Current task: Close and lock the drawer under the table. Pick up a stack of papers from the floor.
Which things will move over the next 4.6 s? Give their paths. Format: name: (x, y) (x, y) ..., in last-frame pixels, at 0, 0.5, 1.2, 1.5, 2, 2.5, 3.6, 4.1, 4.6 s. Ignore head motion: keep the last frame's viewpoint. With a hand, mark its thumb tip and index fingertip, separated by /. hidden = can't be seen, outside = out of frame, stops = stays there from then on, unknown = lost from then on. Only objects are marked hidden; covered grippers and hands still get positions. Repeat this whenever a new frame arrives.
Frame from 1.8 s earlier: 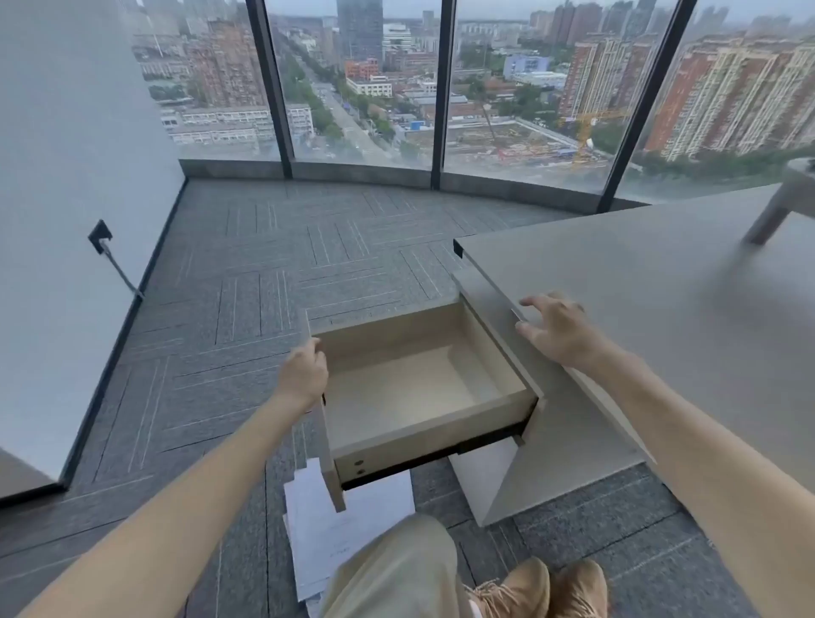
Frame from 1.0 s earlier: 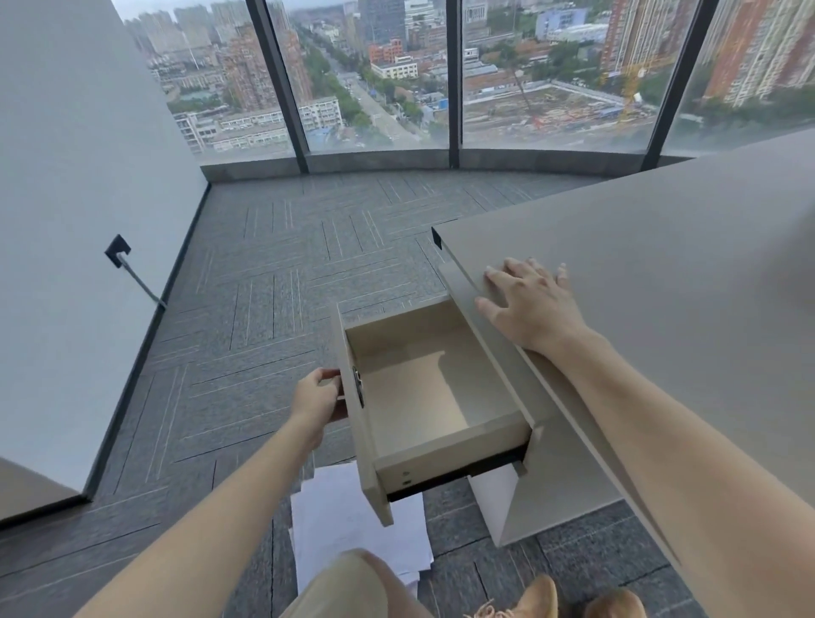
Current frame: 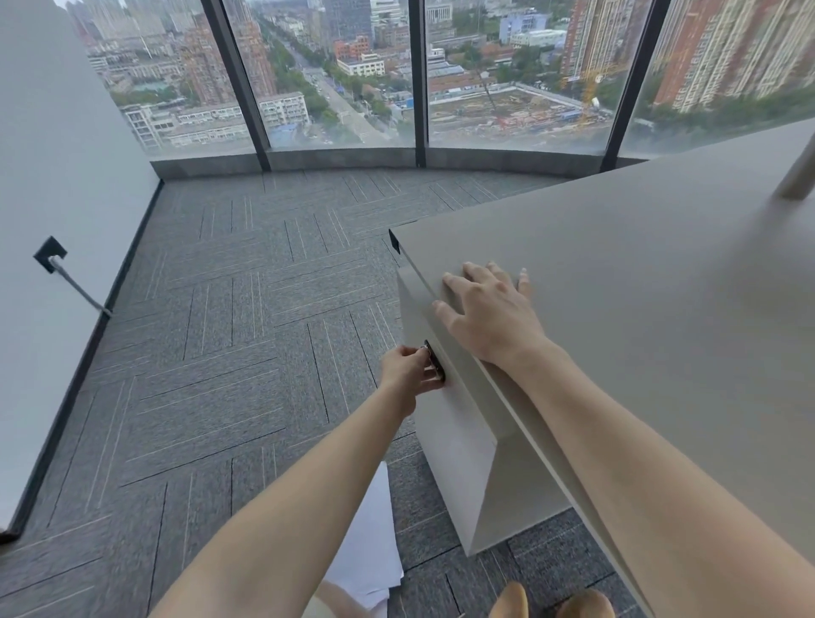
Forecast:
stack of white printed papers: (367, 538) (367, 538) (367, 538) (367, 538) (367, 538) (367, 538) (367, 538) (323, 555) (320, 557)
left hand: (430, 352)/(430, 355) (431, 354)/(434, 360) (422, 350)/(429, 368) (406, 352)/(405, 367) (263, 386)/(257, 395) (75, 484)/(66, 491) (247, 527)/(245, 526) (263, 569)/(255, 567) (272, 569)/(266, 567)
right hand: (437, 301)/(446, 283) (437, 299)/(445, 280) (438, 301)/(447, 282) (439, 304)/(450, 284) (333, 394)/(363, 358) (170, 477)/(225, 402) (319, 487)/(335, 474) (356, 525)/(371, 507) (336, 534)/(351, 512)

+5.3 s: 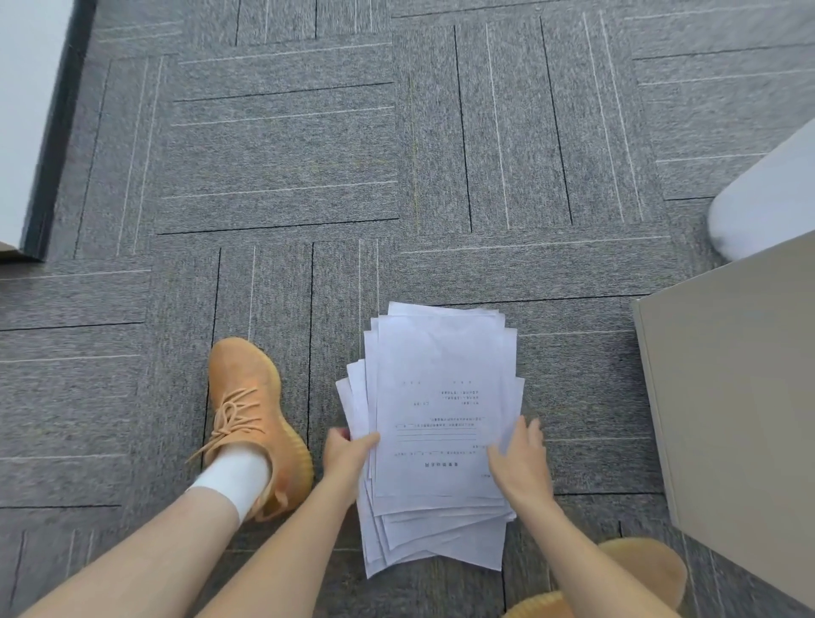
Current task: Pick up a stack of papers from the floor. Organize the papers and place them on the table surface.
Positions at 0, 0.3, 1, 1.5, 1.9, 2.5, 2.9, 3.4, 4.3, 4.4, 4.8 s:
stack of white printed papers: (436, 433) (422, 432) (419, 398) hidden hidden hidden hidden hidden hidden hidden hidden
left hand: (380, 439)/(359, 435) (387, 442)/(384, 442) (369, 392)/(372, 377) unknown
right hand: (494, 443)/(521, 416) (456, 457)/(488, 420) (506, 404)/(498, 393) unknown

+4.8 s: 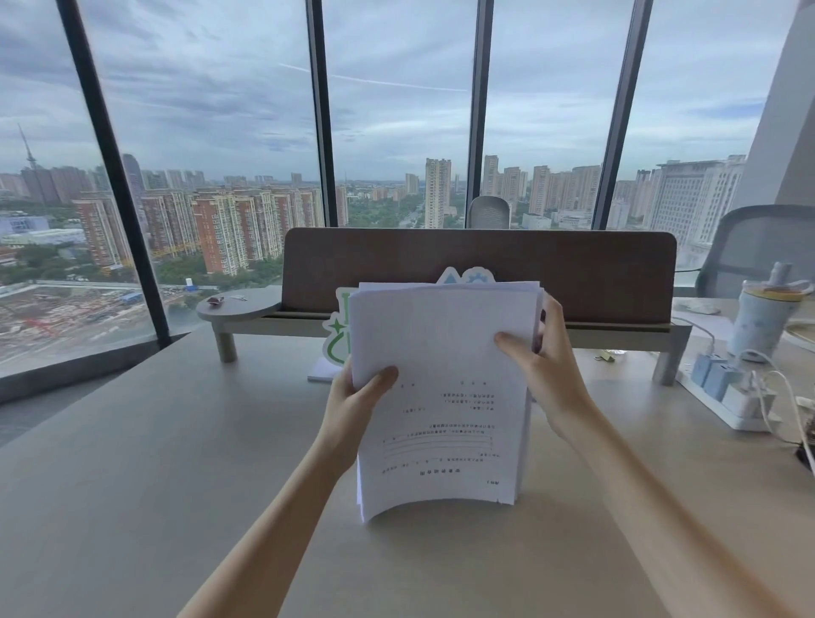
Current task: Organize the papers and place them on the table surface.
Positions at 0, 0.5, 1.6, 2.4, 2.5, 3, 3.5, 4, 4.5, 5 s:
stack of white printed papers: (442, 398) (445, 386) (430, 380) (380, 405) (360, 411) (242, 441) (201, 430) (186, 416) (189, 410) (189, 408)
left hand: (395, 376)/(393, 360) (413, 407)/(410, 405) (399, 444)/(397, 438) (343, 425)/(352, 431) (314, 427)/(326, 432) (183, 454)/(198, 466) (130, 447)/(139, 448) (114, 424)/(128, 419) (109, 412)/(121, 398) (125, 399)/(129, 394)
right hand: (499, 337)/(515, 295) (495, 387)/(495, 369) (473, 433)/(473, 411) (441, 438)/(439, 402) (420, 441)/(415, 414) (319, 449)/(308, 455) (261, 434)/(253, 423) (234, 429)/(237, 417) (222, 426)/(226, 414) (220, 408)/(228, 403)

